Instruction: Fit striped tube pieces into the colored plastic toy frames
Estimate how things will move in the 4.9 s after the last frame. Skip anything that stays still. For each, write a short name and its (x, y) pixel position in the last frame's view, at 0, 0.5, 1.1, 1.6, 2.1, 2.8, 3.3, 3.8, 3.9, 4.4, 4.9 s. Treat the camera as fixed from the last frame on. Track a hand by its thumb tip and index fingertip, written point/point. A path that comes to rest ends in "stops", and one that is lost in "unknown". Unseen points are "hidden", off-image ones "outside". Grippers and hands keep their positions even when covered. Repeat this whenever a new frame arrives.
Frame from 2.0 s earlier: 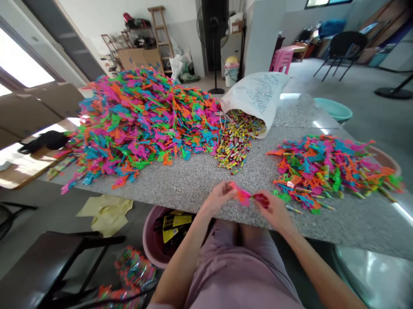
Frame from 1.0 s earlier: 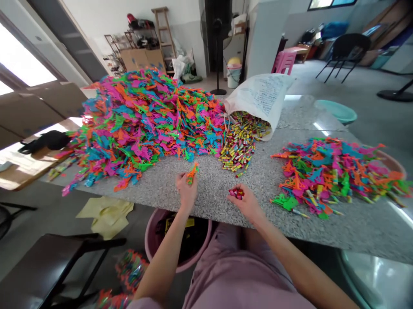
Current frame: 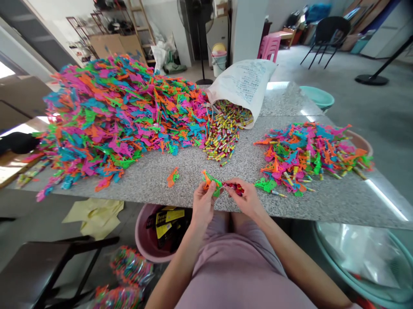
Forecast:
orange and green toy gun frame: (172, 179) (172, 179) (170, 178) (196, 185) (204, 189) (206, 186) hidden hidden hidden hidden hidden
handful of striped tubes: (235, 188) (235, 191) (241, 183) (225, 182) (233, 187) (233, 189) (297, 172) hidden hidden hidden hidden
clump of colorful toy gun frames: hidden hidden hidden hidden hidden hidden hidden (124, 168) (132, 172) (180, 175) (180, 175)
left hand: (216, 184)/(215, 185) (219, 184)/(218, 183) (180, 177)/(180, 177) (204, 185)/(202, 182) (211, 189)/(208, 185) (212, 189)/(209, 186) (144, 167)/(122, 170) (133, 167)/(115, 166) (146, 168)/(130, 165) (136, 153)/(124, 150) (138, 156)/(123, 156)
right hand: (226, 187)/(223, 186) (223, 190)/(222, 191) (233, 181)/(234, 177) (212, 186)/(213, 182) (218, 188)/(221, 187) (219, 187)/(220, 188) (285, 168)/(292, 160) (221, 192)/(217, 186) (222, 193)/(218, 188) stops

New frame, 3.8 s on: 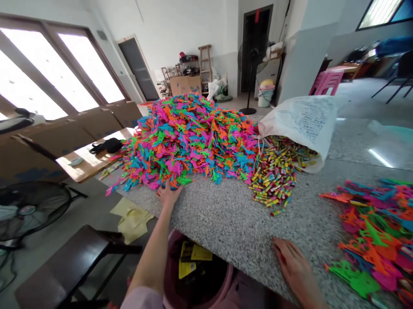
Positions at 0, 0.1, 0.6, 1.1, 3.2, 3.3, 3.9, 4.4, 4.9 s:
handful of striped tubes: hidden hidden hidden hidden hidden hidden (284, 250) (251, 255) (310, 285)
clump of colorful toy gun frames: (172, 181) (177, 186) (219, 202) stops
pink and orange toy gun frame: hidden hidden hidden hidden hidden hidden (212, 231) (238, 239) (259, 244)
left hand: (181, 185)/(168, 179) (192, 189)/(179, 182) (190, 175)/(180, 169) (188, 175)/(176, 171) (177, 196)/(169, 189) (182, 205)/(171, 196) (206, 214)/(200, 205) (233, 233)/(229, 215) (267, 246)/(266, 244)
right hand: (276, 252)/(270, 241) (277, 254)/(270, 243) (278, 256)/(269, 245) (278, 255)/(269, 246) (278, 258)/(272, 252) (278, 258)/(271, 251) (280, 254)/(279, 244) (237, 257)/(242, 258) (292, 258)/(288, 254)

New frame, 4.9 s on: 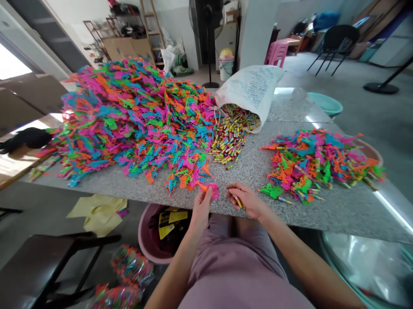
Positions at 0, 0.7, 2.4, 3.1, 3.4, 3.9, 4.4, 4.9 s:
handful of striped tubes: (237, 201) (245, 195) (234, 178) (243, 193) (247, 198) (246, 202) (235, 193) (226, 186)
pink and orange toy gun frame: (209, 190) (219, 194) hidden hidden hidden hidden hidden hidden
blue and orange toy gun frame: hidden hidden (219, 179) (223, 198) (227, 201) (228, 205) hidden hidden
left hand: (213, 189)/(215, 189) (225, 195)/(223, 193) (214, 187)/(205, 181) (225, 200)/(222, 198) (228, 201)/(227, 197) (230, 203)/(230, 202) (207, 178)/(196, 170) (192, 175)/(191, 172)
right hand: (227, 189)/(227, 189) (234, 192)/(230, 189) (222, 176)/(223, 179) (237, 196)/(235, 186) (237, 199)/(234, 193) (237, 204)/(232, 199) (296, 170)/(296, 166) (226, 188)/(221, 187)

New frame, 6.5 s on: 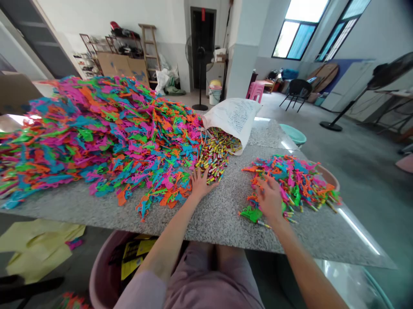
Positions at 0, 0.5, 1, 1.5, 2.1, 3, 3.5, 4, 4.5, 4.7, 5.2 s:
handful of striped tubes: (208, 174) (213, 188) (212, 193) (217, 195) (212, 190) (211, 195) (222, 191) (209, 196) (230, 176) (233, 170) (237, 186)
left hand: (217, 183)/(208, 168) (213, 204)/(208, 187) (207, 203)/(204, 192) (209, 205)/(210, 201) (200, 203)/(204, 198) (202, 198)/(208, 195) (198, 195)/(200, 191) (206, 198)/(208, 198) (193, 198)/(195, 196) (203, 199)/(205, 198) (208, 204)/(210, 202)
right hand: (259, 185)/(257, 178) (220, 185)/(219, 177) (224, 193)/(218, 189) (226, 203)/(226, 202) (219, 189)/(223, 186) (215, 200)/(211, 196) (223, 193)/(219, 189) (208, 194)/(206, 198) (228, 174)/(230, 171) (232, 174)/(232, 171) (236, 188)/(236, 188)

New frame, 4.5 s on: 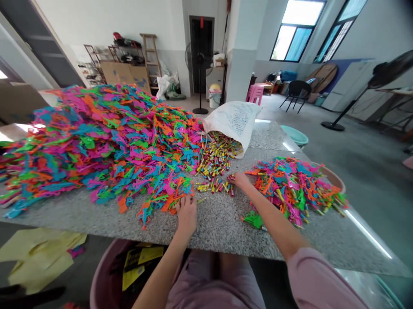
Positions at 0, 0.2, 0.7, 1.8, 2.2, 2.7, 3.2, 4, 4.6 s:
handful of striped tubes: (232, 179) (235, 173) (239, 190) (207, 211) (191, 205) (222, 227) (268, 211) (201, 227) (224, 224)
orange and green toy gun frame: hidden hidden hidden (164, 205) (160, 206) (192, 228) (248, 199) hidden hidden
blue and orange toy gun frame: hidden hidden hidden hidden hidden hidden (189, 206) (191, 216) (198, 226)
left hand: (194, 204)/(196, 201) (205, 205)/(207, 203) (209, 209)/(212, 207) (178, 214)/(170, 205) (168, 206)/(166, 205) (198, 230)/(199, 229) (205, 214)/(194, 203) (187, 219)/(197, 217) (204, 226)/(201, 228)
right hand: (229, 178)/(231, 175) (233, 178)/(233, 174) (238, 193)/(238, 193) (201, 216)/(205, 211) (186, 210)/(187, 206) (214, 233)/(211, 226) (262, 212)/(260, 204) (200, 230)/(195, 222) (215, 226)/(216, 225)

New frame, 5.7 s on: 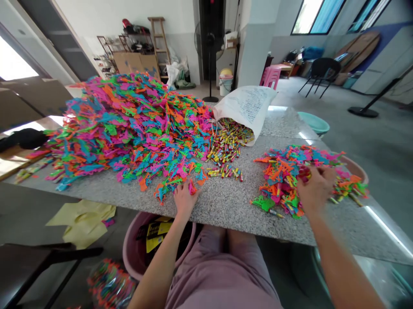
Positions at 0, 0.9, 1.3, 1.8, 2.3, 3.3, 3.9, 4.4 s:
handful of striped tubes: (304, 175) (232, 202) (232, 207) (309, 165) (236, 193) (302, 182) (222, 189) (233, 193)
orange and pink toy gun frame: (192, 187) (206, 197) (210, 198) hidden hidden hidden hidden hidden
orange and blue toy gun frame: hidden (202, 179) (202, 179) (200, 172) (212, 190) (278, 170) hidden hidden
pink and green toy gun frame: hidden hidden hidden hidden hidden hidden (194, 178) (209, 197)
left hand: (199, 189)/(190, 182) (210, 196)/(201, 187) (216, 198)/(213, 198) (207, 172)/(199, 171) (215, 188)/(213, 186) (211, 182)/(203, 174) (191, 180)/(192, 179) (215, 195)/(215, 195)
right hand: (300, 174)/(303, 168) (221, 201)/(222, 199) (222, 206)/(223, 205) (301, 161)/(304, 164) (224, 196)/(224, 193) (288, 177)/(291, 173) (213, 187)/(211, 186) (223, 194)/(223, 189)

